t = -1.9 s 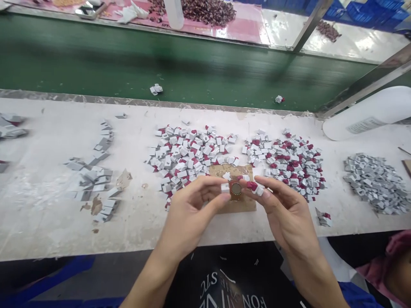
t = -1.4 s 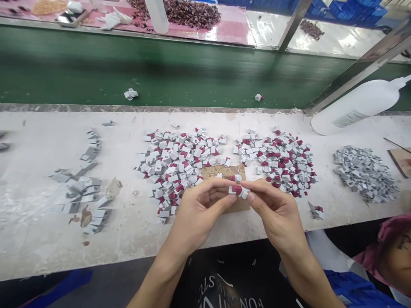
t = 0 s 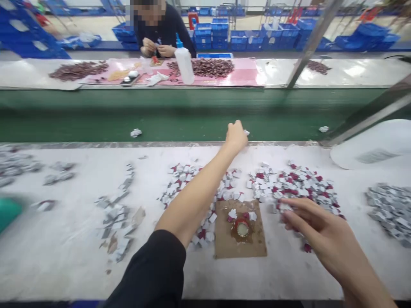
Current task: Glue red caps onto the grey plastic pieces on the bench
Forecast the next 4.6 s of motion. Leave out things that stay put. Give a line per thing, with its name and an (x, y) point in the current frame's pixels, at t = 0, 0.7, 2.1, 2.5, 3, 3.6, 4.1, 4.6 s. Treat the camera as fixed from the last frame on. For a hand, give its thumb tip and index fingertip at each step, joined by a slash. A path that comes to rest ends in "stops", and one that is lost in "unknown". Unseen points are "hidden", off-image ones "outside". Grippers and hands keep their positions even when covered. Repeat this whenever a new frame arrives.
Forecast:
grey piece with red cap: (247, 133) (154, 134) stops
small grey plastic piece: (245, 133) (184, 139) stops
grey piece with red cap: (284, 206) (286, 250) (266, 241) (271, 246) (262, 244) (243, 150) (255, 131) (235, 132)
small grey plastic piece: hidden hidden (212, 218) (256, 232) (254, 234) (238, 149) (253, 131) (232, 134)
grey piece with red cap: (324, 129) (324, 129) (324, 129) (324, 129) (324, 129) (256, 129) (282, 182) (289, 217)
left hand: (247, 134)/(246, 127) (128, 195)/(131, 193) (215, 227)/(211, 216) (262, 236)/(263, 228) (260, 238)/(263, 234) (240, 152)/(244, 150) (256, 129)/(251, 128) (286, 210)/(286, 210)
right hand: (287, 211)/(281, 204) (287, 255)/(286, 244) (273, 240)/(269, 228) (279, 241)/(273, 228) (265, 241)/(259, 232) (252, 126)/(251, 122) (273, 178)/(273, 178) (286, 222)/(283, 218)

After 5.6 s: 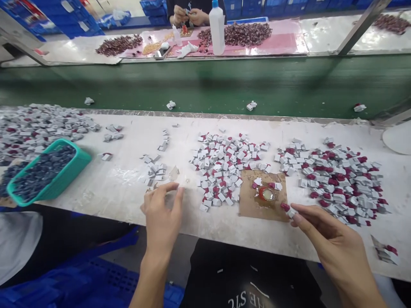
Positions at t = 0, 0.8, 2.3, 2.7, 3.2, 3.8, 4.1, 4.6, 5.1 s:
grey piece with red cap: (289, 210) (282, 198) (313, 198) (311, 199) (304, 184) (268, 112) (288, 103) (232, 94) (232, 94)
small grey plastic piece: (171, 192) (187, 188) (279, 192) (287, 193) (287, 183) (265, 112) (285, 104) (228, 95) (228, 95)
grey piece with red cap: (360, 108) (360, 108) (360, 108) (360, 108) (360, 108) (278, 99) (297, 152) (302, 186) (300, 213)
left hand: (181, 188)/(179, 188) (191, 189)/(191, 186) (283, 198)/(277, 192) (289, 199)/(286, 194) (285, 188)/(287, 184) (264, 114)/(266, 112) (286, 97)/(280, 104) (278, 134)/(277, 127) (167, 192)/(161, 183)
right hand: (291, 213)/(289, 207) (283, 203)/(280, 198) (302, 200)/(295, 192) (297, 202)/(294, 193) (292, 188)/(283, 179) (273, 99)/(273, 98) (303, 144)/(294, 145) (305, 190)/(304, 185) (305, 220)/(302, 214)

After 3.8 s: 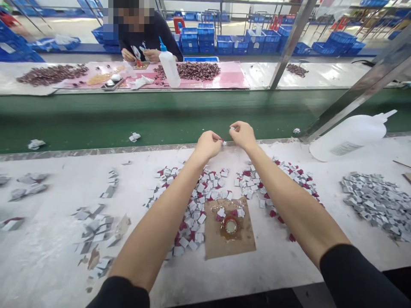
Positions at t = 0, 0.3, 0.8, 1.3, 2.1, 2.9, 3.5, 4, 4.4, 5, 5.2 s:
grey piece with red cap: (223, 143) (241, 132) (178, 140) stops
small grey plastic piece: (221, 143) (238, 132) (130, 158) stops
grey piece with red cap: (232, 129) (251, 179) (260, 217) (266, 241) (237, 238) (249, 238) (243, 235) (224, 155) (247, 133) (239, 138) (239, 138)
small grey plastic piece: hidden hidden hidden (102, 270) (144, 246) (235, 235) (235, 230) (220, 156) (245, 134) (236, 140) (236, 140)
grey piece with red cap: (296, 131) (296, 131) (296, 131) (296, 131) (296, 131) (296, 131) (296, 131) (228, 135) (271, 161) (260, 192) (256, 204)
left hand: (222, 143)/(223, 142) (239, 126)/(236, 131) (232, 166)/(231, 159) (113, 260)/(106, 247) (140, 252)/(145, 243) (239, 237)/(240, 230) (240, 233)/(244, 227) (223, 158)/(223, 154) (243, 136)/(243, 134) (223, 175)/(226, 167) (127, 246)/(121, 235)
right hand: (228, 129)/(228, 128) (253, 174)/(248, 173) (260, 222)/(262, 213) (271, 248)/(270, 239) (247, 238)/(238, 237) (255, 238)/(252, 230) (247, 234)/(238, 229) (231, 134)/(223, 131) (266, 162)/(262, 157) unknown

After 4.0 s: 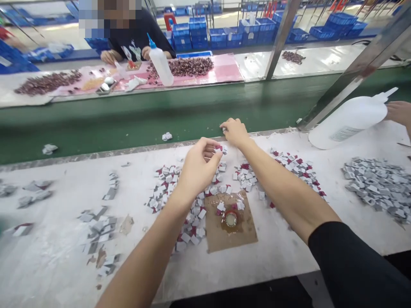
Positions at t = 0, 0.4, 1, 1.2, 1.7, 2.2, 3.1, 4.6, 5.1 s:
grey piece with red cap: (220, 150) (244, 124) (109, 165) stops
small grey plastic piece: (216, 151) (242, 125) (105, 167) stops
grey piece with red cap: (224, 129) (267, 152) (257, 183) (253, 195) (241, 229) (233, 233) (254, 249) (223, 123) (230, 130)
small grey plastic piece: hidden hidden hidden hidden (127, 253) (143, 253) (211, 281) (220, 123) (208, 132)
grey piece with red cap: (299, 121) (299, 121) (299, 121) (299, 121) (299, 121) (299, 121) (299, 121) (236, 129) (273, 216)
left hand: (219, 152)/(219, 148) (240, 130)/(240, 127) (219, 169)/(221, 161) (131, 244)/(124, 234) (133, 254)/(124, 253) (149, 254)/(148, 245) (235, 230)/(232, 222) (226, 122)/(221, 123) (233, 139)/(231, 130)
right hand: (227, 129)/(219, 126) (263, 154)/(259, 149) unknown

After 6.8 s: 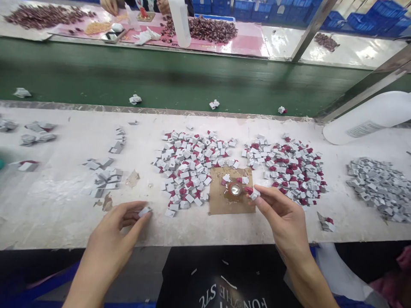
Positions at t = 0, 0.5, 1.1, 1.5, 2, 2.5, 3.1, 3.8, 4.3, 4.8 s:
grey piece with red cap: (253, 192) (264, 196) (272, 194) (235, 128) (252, 104) (125, 101) stops
small grey plastic piece: (145, 210) (250, 198) (262, 191) (232, 128) (249, 104) (121, 103) stops
grey piece with red cap: (282, 110) (282, 110) (282, 110) (258, 105) (273, 124) (266, 201) (259, 189) (242, 192) (259, 188) (258, 189)
small grey plastic piece: hidden hidden hidden hidden hidden hidden (117, 174) (148, 191) (236, 185) (245, 188)
left hand: (150, 210)/(145, 209) (249, 196)/(246, 192) (251, 197)/(253, 194) (230, 133)/(230, 132) (254, 107)/(247, 106) (192, 148)/(195, 140) (123, 173)/(118, 172) (153, 192)/(150, 190) (244, 188)/(242, 185) (251, 192)/(252, 188)
right hand: (255, 196)/(254, 186) (262, 196)/(255, 185) (257, 199)/(249, 191) (259, 118)/(250, 112) (267, 126)/(261, 124) (267, 208)/(265, 201) (261, 190)/(258, 182) (246, 196)/(240, 191) (264, 189)/(260, 178) (258, 191)/(255, 182)

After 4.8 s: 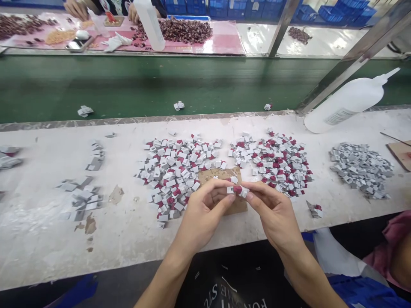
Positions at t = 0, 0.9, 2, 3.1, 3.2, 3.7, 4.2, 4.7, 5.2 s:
grey piece with red cap: (241, 191) (227, 106) (189, 109) stops
small grey plastic piece: (231, 190) (223, 108) (187, 110) stops
grey piece with red cap: (267, 107) (251, 104) (230, 132) (238, 205) (237, 204) (226, 200) (223, 197) (238, 189) (243, 178)
small grey plastic piece: hidden hidden hidden (140, 210) (137, 213) (137, 212) (193, 201) (232, 186) (234, 182)
left hand: (238, 193)/(238, 189) (225, 111)/(226, 107) (154, 162)/(157, 152) (138, 213)/(140, 207) (138, 216)/(140, 205) (143, 212)/(137, 209) (197, 204)/(196, 197) (238, 189)/(240, 185) (237, 185)/(242, 183)
right hand: (244, 191)/(240, 182) (248, 106)/(243, 97) (229, 133)/(225, 135) (248, 204)/(248, 198) (247, 204)/(247, 196) (239, 201)/(236, 194) (235, 199)/(229, 195) (246, 190)/(244, 184) (243, 187)/(239, 182)

